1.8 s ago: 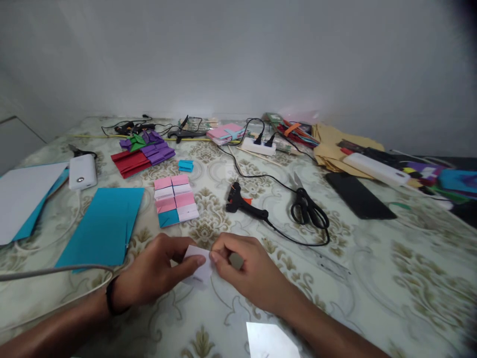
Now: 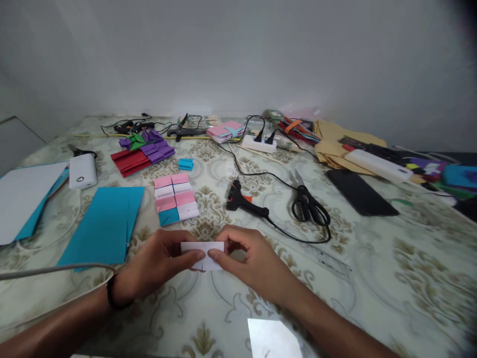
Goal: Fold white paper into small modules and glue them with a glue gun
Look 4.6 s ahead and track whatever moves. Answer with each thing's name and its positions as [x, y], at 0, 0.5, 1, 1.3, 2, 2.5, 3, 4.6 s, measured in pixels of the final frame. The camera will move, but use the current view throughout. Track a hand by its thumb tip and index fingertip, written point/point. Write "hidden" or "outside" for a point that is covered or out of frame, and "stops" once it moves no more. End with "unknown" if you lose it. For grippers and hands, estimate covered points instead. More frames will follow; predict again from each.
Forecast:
small folded white paper: [203, 255] [213, 263] [203, 263] [206, 257] [207, 264] [199, 257] [204, 261] [195, 260]
left hand: [204, 252]/[196, 263] [208, 265]/[192, 288] [208, 265]/[194, 284] [206, 253]/[186, 276] [208, 264]/[197, 279] [203, 261]/[194, 277] [205, 263]/[209, 270] [207, 264]/[199, 276]
right hand: [209, 250]/[219, 258] [208, 261]/[208, 269] [211, 254]/[216, 263] [213, 247]/[216, 257] [213, 249]/[215, 255] [215, 259]/[219, 265] stops

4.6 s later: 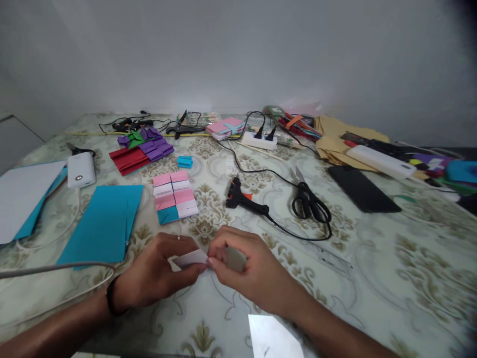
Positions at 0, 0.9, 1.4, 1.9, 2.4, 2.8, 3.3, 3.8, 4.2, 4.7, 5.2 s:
small folded white paper: [194, 259] [201, 244] [200, 244] [197, 248] [206, 260] [211, 269] [199, 264] [194, 250] [200, 253] [201, 247] [200, 247]
left hand: [206, 262]/[198, 274] [206, 253]/[206, 260] [206, 254]/[201, 270] [201, 256]/[193, 271] [204, 261]/[205, 274] [206, 270]/[207, 288] [202, 260]/[198, 270] [205, 260]/[196, 269] [205, 263]/[201, 271] [210, 258]/[207, 270] [206, 259]/[201, 275]
right hand: [212, 259]/[216, 266] [211, 264]/[207, 265] [215, 262]/[207, 266] [223, 244]/[222, 241] [213, 259]/[215, 266] [220, 271]/[220, 275] [223, 254]/[224, 257] [213, 276]/[217, 278] [215, 268]/[214, 273] [212, 267]/[208, 269] [217, 266]/[219, 269]

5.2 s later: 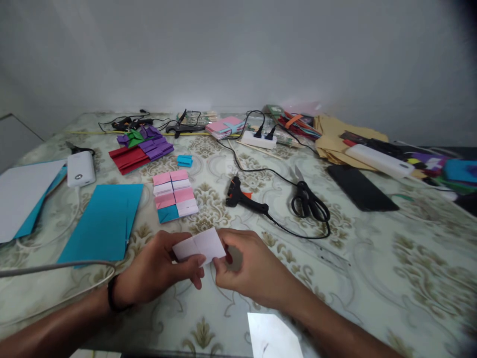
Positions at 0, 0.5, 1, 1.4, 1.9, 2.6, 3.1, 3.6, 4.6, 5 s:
small folded white paper: [200, 246] [196, 244] [203, 248] [207, 242] [200, 235] [202, 236] [206, 232] [205, 235] stops
left hand: [207, 257]/[201, 273] [207, 257]/[199, 269] [204, 241]/[202, 257] [203, 241]/[202, 257] [193, 239]/[203, 227] [196, 256]/[200, 235] [202, 254]/[203, 255] [202, 257]/[202, 260] [199, 243]/[188, 253] [200, 243]/[181, 230]
right hand: [217, 264]/[219, 267] [217, 245]/[222, 250] [212, 241]/[219, 248] [218, 233]/[221, 234] [214, 248]/[203, 256] [211, 257]/[208, 257] [211, 253]/[209, 241] [212, 250]/[213, 251] [213, 240]/[223, 250] [211, 239]/[221, 243]

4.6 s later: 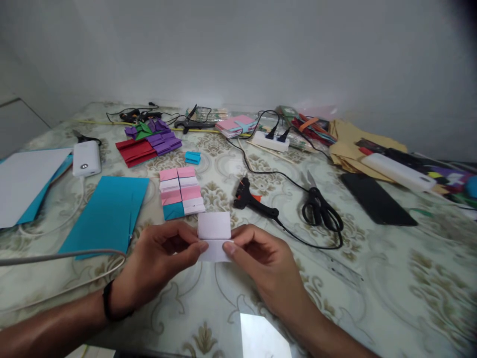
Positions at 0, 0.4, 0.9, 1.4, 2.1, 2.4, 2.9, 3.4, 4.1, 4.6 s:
small folded white paper: [215, 237] [213, 238] [209, 240] [205, 250] [205, 259] [206, 261] [205, 269] [204, 256] [206, 255] [208, 262]
left hand: [208, 244]/[195, 254] [208, 244]/[188, 229] [215, 252]/[210, 243] [212, 250]/[200, 258] [210, 260]/[206, 269] [212, 260]/[205, 269] [209, 262]/[202, 277] [209, 244]/[200, 263] [212, 252]/[206, 260] [213, 255]/[205, 271]
right hand: [223, 243]/[232, 254] [221, 241]/[230, 246] [216, 243]/[219, 254] [213, 248]/[220, 263] [213, 250]/[226, 271] [208, 251]/[224, 271] [207, 266]/[224, 283] [208, 257]/[215, 276] [216, 247]/[227, 266] [216, 253]/[234, 269]

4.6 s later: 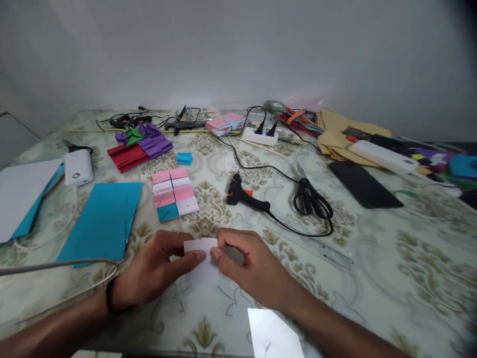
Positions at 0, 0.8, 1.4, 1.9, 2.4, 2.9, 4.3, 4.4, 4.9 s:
small folded white paper: [202, 260] [211, 280] [208, 286] [209, 282] [209, 290] [213, 280] [209, 255] [206, 257] [201, 255]
left hand: [207, 253]/[201, 269] [205, 283]/[210, 287] [210, 291]/[204, 290] [199, 284]/[203, 290] [196, 290]/[205, 298] [200, 286]/[199, 287] [209, 260]/[204, 270] [207, 257]/[201, 268] [207, 258]/[210, 261]
right hand: [209, 250]/[227, 264] [219, 278]/[211, 289] [223, 279]/[219, 295] [219, 278]/[213, 288] [213, 290]/[210, 299] [218, 280]/[215, 293] [216, 266]/[228, 269] [219, 263]/[230, 266] [220, 254]/[223, 262]

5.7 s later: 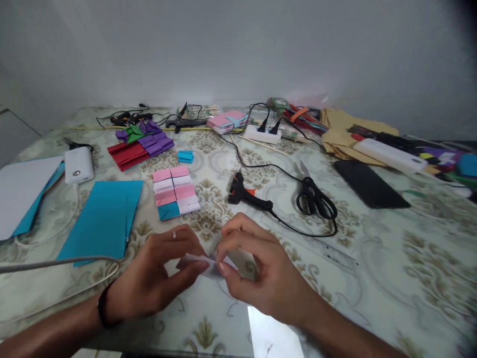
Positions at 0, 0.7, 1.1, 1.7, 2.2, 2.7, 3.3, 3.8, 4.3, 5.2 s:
small folded white paper: [208, 266] [201, 258] [208, 240] [204, 238] [205, 240] [202, 254] [203, 256] [201, 256] [204, 257] [199, 243]
left hand: [207, 262]/[209, 271] [204, 258]/[194, 231] [211, 262]/[207, 255] [202, 247]/[202, 256] [201, 245]/[196, 252] [207, 253]/[207, 244] [206, 249]/[207, 259] [204, 248]/[203, 257] [207, 249]/[205, 259] [199, 234]/[190, 234]
right hand: [225, 263]/[219, 265] [205, 289]/[203, 284] [212, 254]/[209, 257] [209, 248]/[214, 256] [210, 241]/[211, 252] [201, 251]/[217, 266] [204, 244]/[222, 264] [208, 247]/[213, 259] [207, 248]/[217, 262] [209, 251]/[218, 261]

